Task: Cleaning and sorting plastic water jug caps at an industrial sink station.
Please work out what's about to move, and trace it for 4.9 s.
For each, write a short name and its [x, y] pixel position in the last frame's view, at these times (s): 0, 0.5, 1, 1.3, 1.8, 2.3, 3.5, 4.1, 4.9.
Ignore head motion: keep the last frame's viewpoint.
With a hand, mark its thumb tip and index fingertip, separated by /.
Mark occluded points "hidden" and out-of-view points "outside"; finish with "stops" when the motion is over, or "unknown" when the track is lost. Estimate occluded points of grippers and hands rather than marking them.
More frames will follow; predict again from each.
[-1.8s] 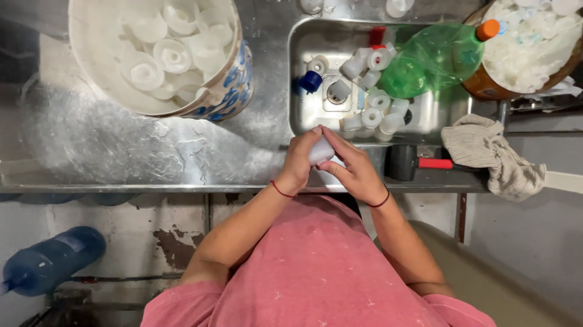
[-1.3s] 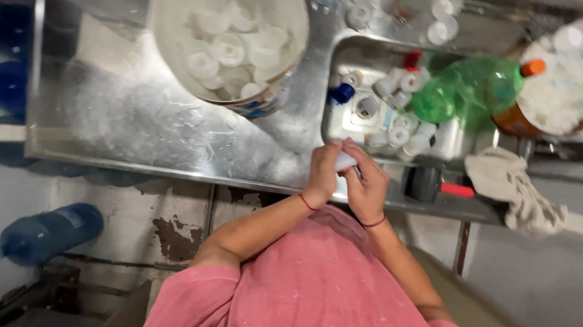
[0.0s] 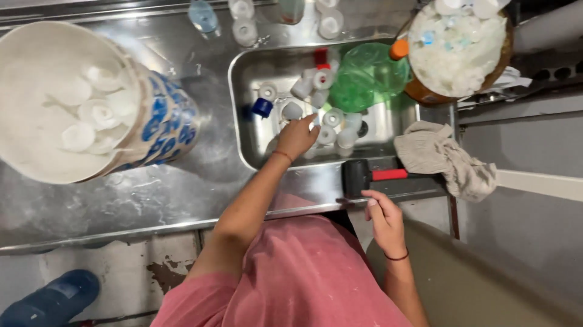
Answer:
white plastic jug cap: hidden hidden [275, 165] [297, 150] [319, 148] [261, 173] hidden hidden hidden
white plastic jug cap: [302, 87] [302, 87] [302, 87] [302, 87] [302, 87] [302, 87] [302, 87] [307, 83] [309, 160]
left hand: [316, 127]/[315, 117] [316, 114]/[318, 111] [280, 175]/[278, 181] [303, 165]/[296, 164] [309, 138]/[319, 150] [255, 163]/[275, 181] [66, 234]/[9, 208] [318, 94]/[300, 79] [322, 164]/[305, 151]
right hand: [374, 201]/[362, 194] [463, 111]/[457, 107] [460, 26]/[463, 18] [468, 65]/[479, 66] [325, 163]/[323, 156] [259, 183]/[254, 158] [328, 194]/[326, 184] [421, 200]/[411, 202] [471, 29]/[481, 26]

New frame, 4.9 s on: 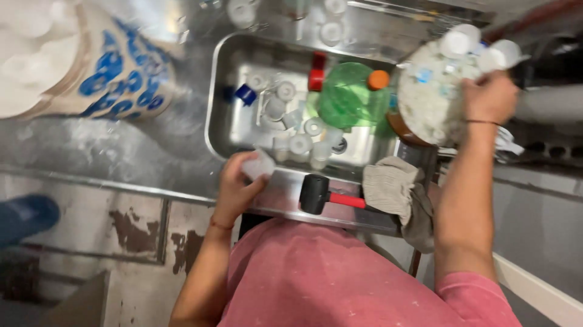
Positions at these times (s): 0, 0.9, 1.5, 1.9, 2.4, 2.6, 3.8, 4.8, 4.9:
white plastic jug cap: [259, 166] [229, 172] [158, 176] outside hidden hidden hidden hidden hidden
white plastic jug cap: hidden hidden hidden hidden hidden hidden [262, 162] [224, 180] [220, 184]
left hand: [267, 175]/[256, 156] [221, 150]/[234, 165] [117, 163]/[144, 176] outside [160, 142]/[159, 136] [263, 149]/[266, 146] [263, 175]/[251, 158] [222, 163]/[234, 183] [219, 166]/[230, 184]
right hand: [467, 83]/[477, 84] [214, 190]/[240, 146] [153, 179]/[158, 157] [218, 199]/[220, 190] [258, 206]/[256, 199] [287, 213]/[285, 205] [474, 87]/[478, 82] [199, 189]/[207, 159] [192, 188]/[200, 168]

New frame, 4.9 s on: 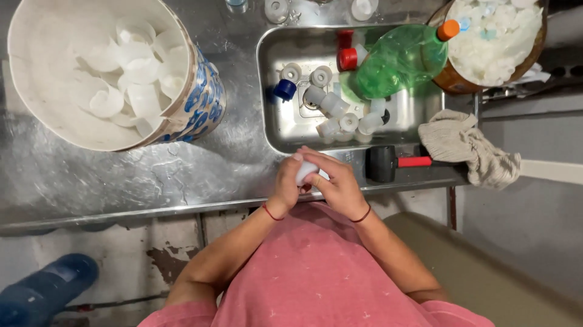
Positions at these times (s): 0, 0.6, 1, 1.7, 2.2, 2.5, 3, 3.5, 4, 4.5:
white plastic jug cap: [307, 172] [303, 135] [297, 126] [290, 117] stops
white plastic jug cap: [328, 129] [328, 129] [328, 129] [332, 138] [333, 154] [347, 143] [343, 159] [307, 166] [316, 129] [310, 116]
left hand: [301, 155]/[312, 171] [309, 147]/[298, 130] [305, 135]/[302, 115] [342, 142]/[327, 151] [334, 155]/[323, 171] [336, 133]/[352, 143] [336, 148]/[344, 165] [302, 159]/[304, 174] [316, 142]/[316, 116] [335, 130]/[332, 128]
right hand: [301, 176]/[301, 155] [373, 174]/[376, 160] [412, 195]/[413, 185] [512, 24]/[501, 6] [522, 26]/[520, 10] [441, 117]/[445, 108] [347, 167]/[356, 135] [306, 172]/[305, 154] [394, 184]/[395, 170] [446, 170]/[444, 161]

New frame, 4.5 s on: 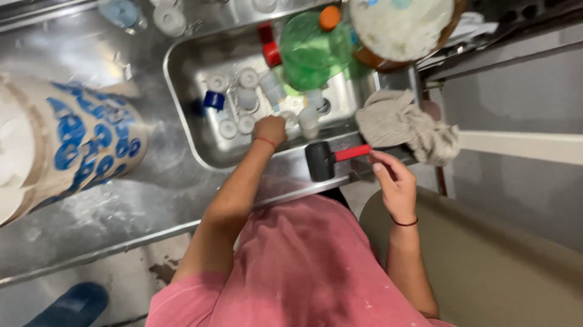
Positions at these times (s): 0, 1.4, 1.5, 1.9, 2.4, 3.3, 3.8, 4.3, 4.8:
white plastic jug cap: [287, 121] [267, 152] [263, 158] [255, 166] [245, 182] [261, 141] [269, 123] stops
white plastic jug cap: [308, 118] [308, 118] [308, 118] [308, 118] [308, 118] [308, 118] [313, 116] [283, 161] [266, 174]
small white cap plug: hidden [307, 153] [275, 166] hidden hidden hidden hidden hidden hidden
left hand: [283, 130]/[281, 128] [249, 148]/[265, 149] [246, 146]/[264, 154] [246, 155]/[255, 166] [226, 179]/[247, 182] [289, 130]/[293, 111] [304, 131]/[309, 108] [293, 168]/[279, 160] [276, 183]/[267, 167]
right hand: [376, 164]/[374, 154] [312, 151]/[307, 145] [279, 170]/[280, 154] [247, 184]/[261, 158] [227, 195]/[223, 181] [382, 173]/[382, 162] outside [408, 4]/[403, 2] [380, 135]/[405, 126]

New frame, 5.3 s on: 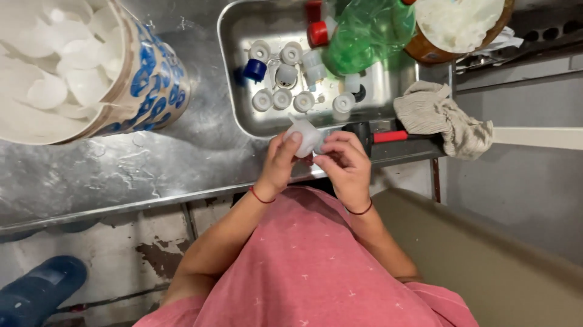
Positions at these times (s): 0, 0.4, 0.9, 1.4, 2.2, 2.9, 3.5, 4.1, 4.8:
white plastic jug cap: [303, 138] [288, 145] [294, 161] [306, 129] [285, 111] stops
white plastic jug cap: [343, 104] [343, 104] [343, 104] [343, 104] [338, 96] [341, 134] [324, 128] [290, 153] [274, 122]
small light blue cap plug: [319, 149] [292, 160] hidden hidden hidden hidden hidden hidden hidden
left hand: [303, 132]/[303, 134] [288, 142]/[289, 155] [288, 153]/[292, 173] [315, 133]/[307, 125] [340, 104]/[334, 103] [338, 128]/[343, 137] [320, 108]/[328, 128] [281, 137]/[287, 160] [275, 134]/[270, 112]
right hand: [316, 155]/[323, 148] [295, 160]/[299, 157] [291, 170]/[291, 145] [326, 156]/[330, 138] [485, 31]/[485, 23] outside [340, 140]/[351, 131] [283, 164]/[285, 134] [340, 170]/[337, 157]

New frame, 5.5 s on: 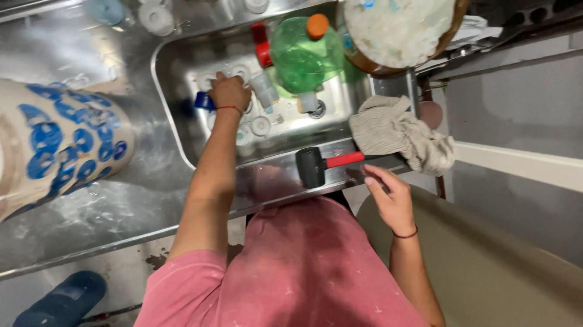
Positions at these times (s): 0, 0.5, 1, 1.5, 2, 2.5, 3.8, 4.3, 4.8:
white plastic jug cap: [236, 113] [234, 124] [247, 157] [240, 171] [224, 187] [224, 189] hidden [217, 145] [217, 145]
dark blue jug cap: [204, 101] [204, 101] [204, 101] [204, 101] [204, 101] [204, 101] [214, 113] [256, 154] [249, 184]
left hand: [251, 87]/[241, 86] [242, 137]/[237, 137] [252, 171]/[247, 168] [216, 166]/[241, 167] [216, 178]/[230, 191] [212, 187]/[225, 193] [225, 122]/[203, 101] [271, 162]/[242, 146] [258, 190]/[246, 180]
right hand: [368, 178]/[365, 167] outside outside [274, 180]/[265, 171] [203, 205]/[205, 175] [215, 198]/[209, 182] [371, 157]/[365, 145] [415, 14]/[413, 2] outside

